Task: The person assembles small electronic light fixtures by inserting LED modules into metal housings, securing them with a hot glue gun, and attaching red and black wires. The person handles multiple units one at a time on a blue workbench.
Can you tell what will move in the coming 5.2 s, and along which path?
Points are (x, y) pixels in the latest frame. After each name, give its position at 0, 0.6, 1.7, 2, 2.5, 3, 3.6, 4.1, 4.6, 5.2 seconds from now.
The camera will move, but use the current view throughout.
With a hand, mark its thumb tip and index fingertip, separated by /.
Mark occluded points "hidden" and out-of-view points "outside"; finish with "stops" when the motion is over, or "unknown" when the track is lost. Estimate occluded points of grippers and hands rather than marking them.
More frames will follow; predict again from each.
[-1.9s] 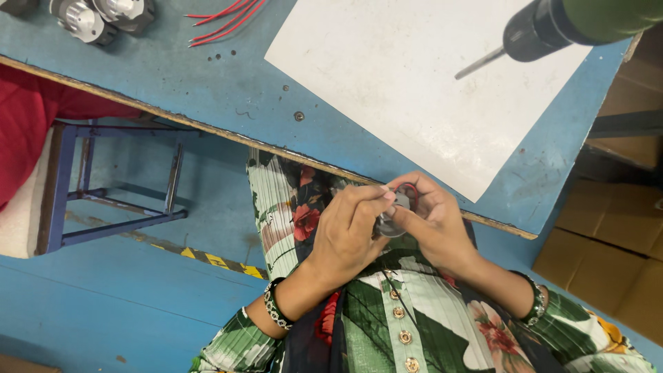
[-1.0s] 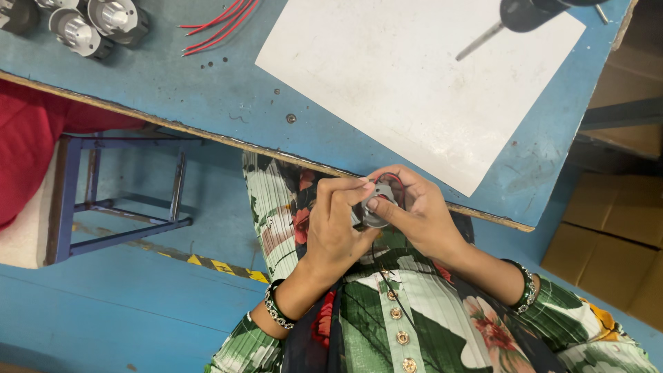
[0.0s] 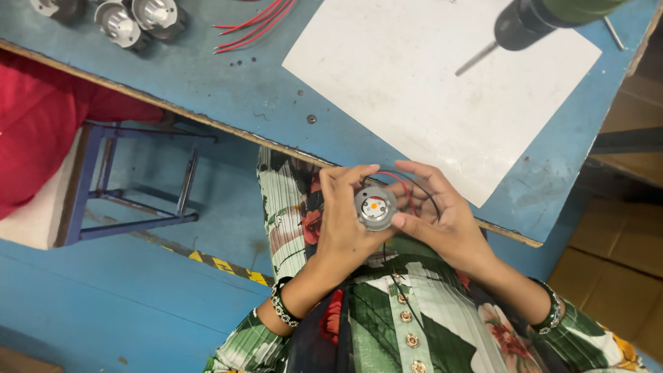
grey metal housing with fitted LED and wires: (375, 207) (383, 199) (403, 215) (404, 215) (407, 217) (404, 215) (404, 216) (407, 216) (401, 211) (401, 212)
left hand: (402, 219)/(374, 164) (389, 223)/(370, 177) (406, 239)/(391, 202) (406, 240)/(390, 201) (405, 244)/(384, 206) (404, 241)/(382, 205) (404, 241)/(382, 207) (403, 241)/(384, 210) (399, 237)/(374, 203) (398, 237)/(375, 206)
right hand: (396, 219)/(395, 165) (453, 200)/(511, 144) (408, 219)/(392, 183) (407, 218)/(393, 186) (403, 219)/(388, 195) (399, 215)/(384, 190) (399, 217)/(385, 194) (402, 219)/(390, 197) (393, 215)/(379, 191) (395, 215)/(385, 196)

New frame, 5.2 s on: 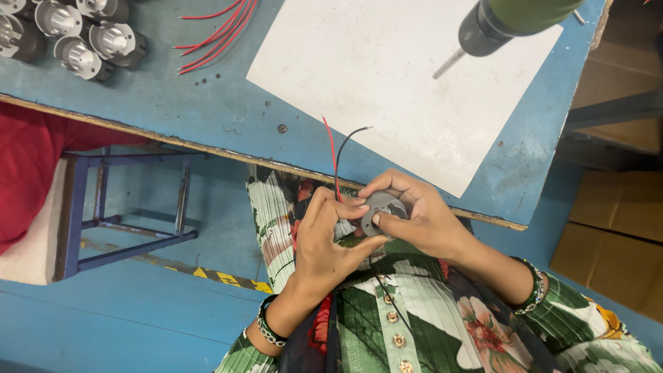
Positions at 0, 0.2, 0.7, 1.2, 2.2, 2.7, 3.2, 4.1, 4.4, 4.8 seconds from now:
grey metal housing with fitted LED and wires: (383, 213) (383, 212) (385, 198) (387, 196) (299, 238) (238, 197) (259, 145) outside outside outside
left hand: (383, 239)/(356, 211) (382, 236)/(356, 207) (356, 208)/(351, 198) (354, 210)/(347, 208) (330, 249)/(276, 209) (272, 213)/(201, 176) (291, 170)/(234, 117) outside outside outside
right hand: (378, 217)/(366, 199) (378, 215)/(364, 197) (387, 185)/(367, 176) (388, 184)/(371, 175) (311, 298)/(273, 215) (379, 299)/(332, 259) (429, 313)/(379, 295) (422, 158)/(429, 138) (437, 155)/(442, 138) (447, 147)/(442, 148)

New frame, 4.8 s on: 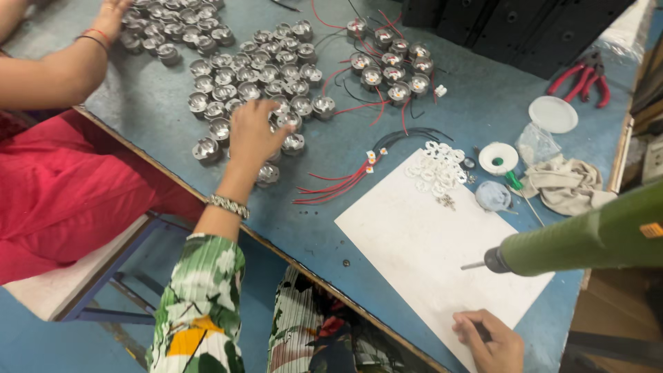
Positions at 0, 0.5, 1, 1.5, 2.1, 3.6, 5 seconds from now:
empty grey metal housing: (292, 144) (328, 157) (411, 259) stops
LED chip with red and black wires: hidden hidden hidden hidden (241, 115) (401, 299) (408, 306)
left hand: (293, 129)/(275, 111) (330, 170)/(317, 143) (394, 220)/(405, 201) (358, 158)/(355, 158) (240, 127)/(240, 134) (410, 211)/(406, 208) (398, 309)/(406, 296)
right hand: (463, 318)/(459, 318) (459, 318)/(458, 318) (455, 318)/(455, 319) (457, 314)/(456, 313) (454, 310)/(453, 309) (417, 308)/(415, 299) (419, 317)/(420, 312)

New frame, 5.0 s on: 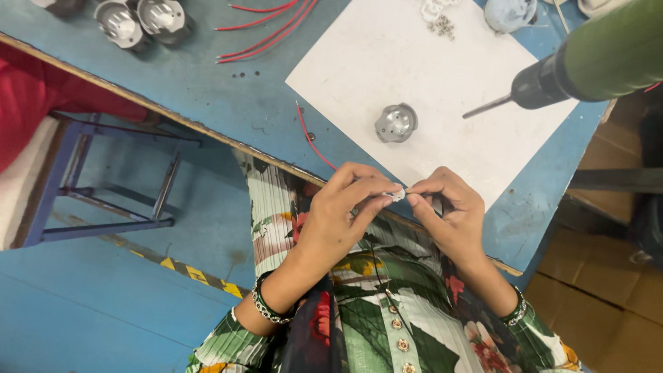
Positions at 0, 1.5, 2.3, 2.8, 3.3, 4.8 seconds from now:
LED chip with red and black wires: (398, 194) (407, 216) (406, 243) (419, 264) (406, 250) (398, 251)
white plastic LED holder ring: (397, 193) (407, 214) (406, 242) (419, 264) (406, 250) (398, 251)
left hand: (386, 202)/(396, 186) (401, 222)/(396, 209) (399, 244)/(394, 236) (401, 259)/(406, 260) (392, 241)/(396, 245) (386, 246)/(385, 244)
right hand: (411, 200)/(412, 195) (414, 223)/(414, 217) (417, 248)/(416, 239) (432, 253)/(432, 255) (504, 189)/(513, 177) (538, 55)/(562, 13)

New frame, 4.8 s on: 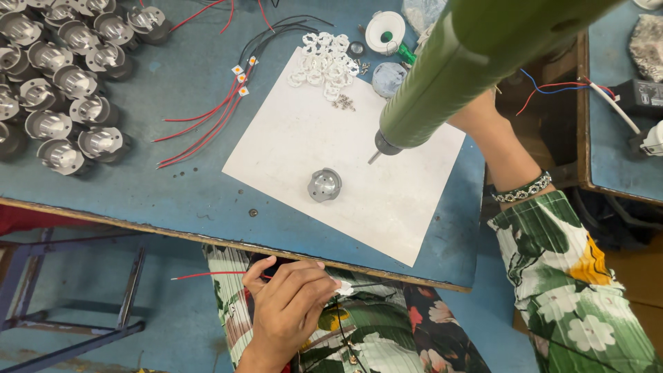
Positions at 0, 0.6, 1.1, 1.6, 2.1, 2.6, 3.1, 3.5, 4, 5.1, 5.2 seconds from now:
thin paste applicator stick: hidden hidden hidden hidden hidden hidden (376, 268) (370, 278) (370, 281) hidden hidden
left hand: (332, 286)/(329, 285) (331, 286)/(330, 286) (331, 286)/(328, 285) (330, 286)/(329, 284) (330, 286)/(328, 286) (324, 280)/(325, 280) (337, 280)/(331, 283) (335, 285)/(326, 288) (339, 285)/(327, 291) (340, 278)/(343, 278) (334, 271)/(340, 271)
right hand: (422, 93)/(426, 61) (434, 77)/(441, 49) (431, 79)/(430, 54) (429, 90)/(434, 62) (428, 83)/(433, 56) (502, 87)/(500, 84) (399, 265)/(399, 259) (393, 276)/(392, 272) (395, 279)/(394, 274) (334, 225)/(331, 230) (327, 221)/(324, 225)

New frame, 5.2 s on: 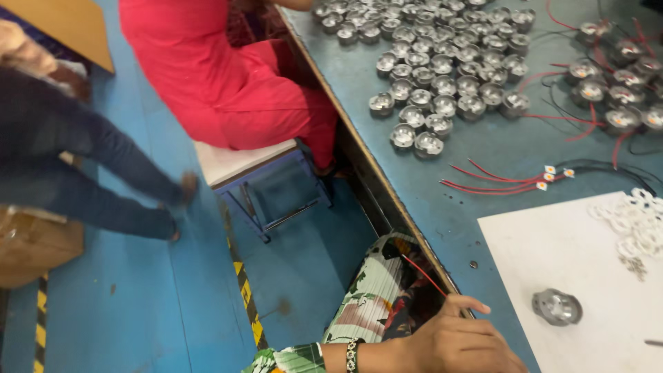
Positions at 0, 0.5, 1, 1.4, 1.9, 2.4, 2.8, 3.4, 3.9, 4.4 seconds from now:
left hand: (508, 365)/(502, 369) outside (517, 372)/(511, 365) outside/(513, 370) outside/(513, 372) outside/(512, 372) outside outside outside/(512, 370) outside/(521, 371)
right hand: (523, 324)/(523, 325) (541, 356)/(541, 353) outside outside outside outside outside outside outside outside

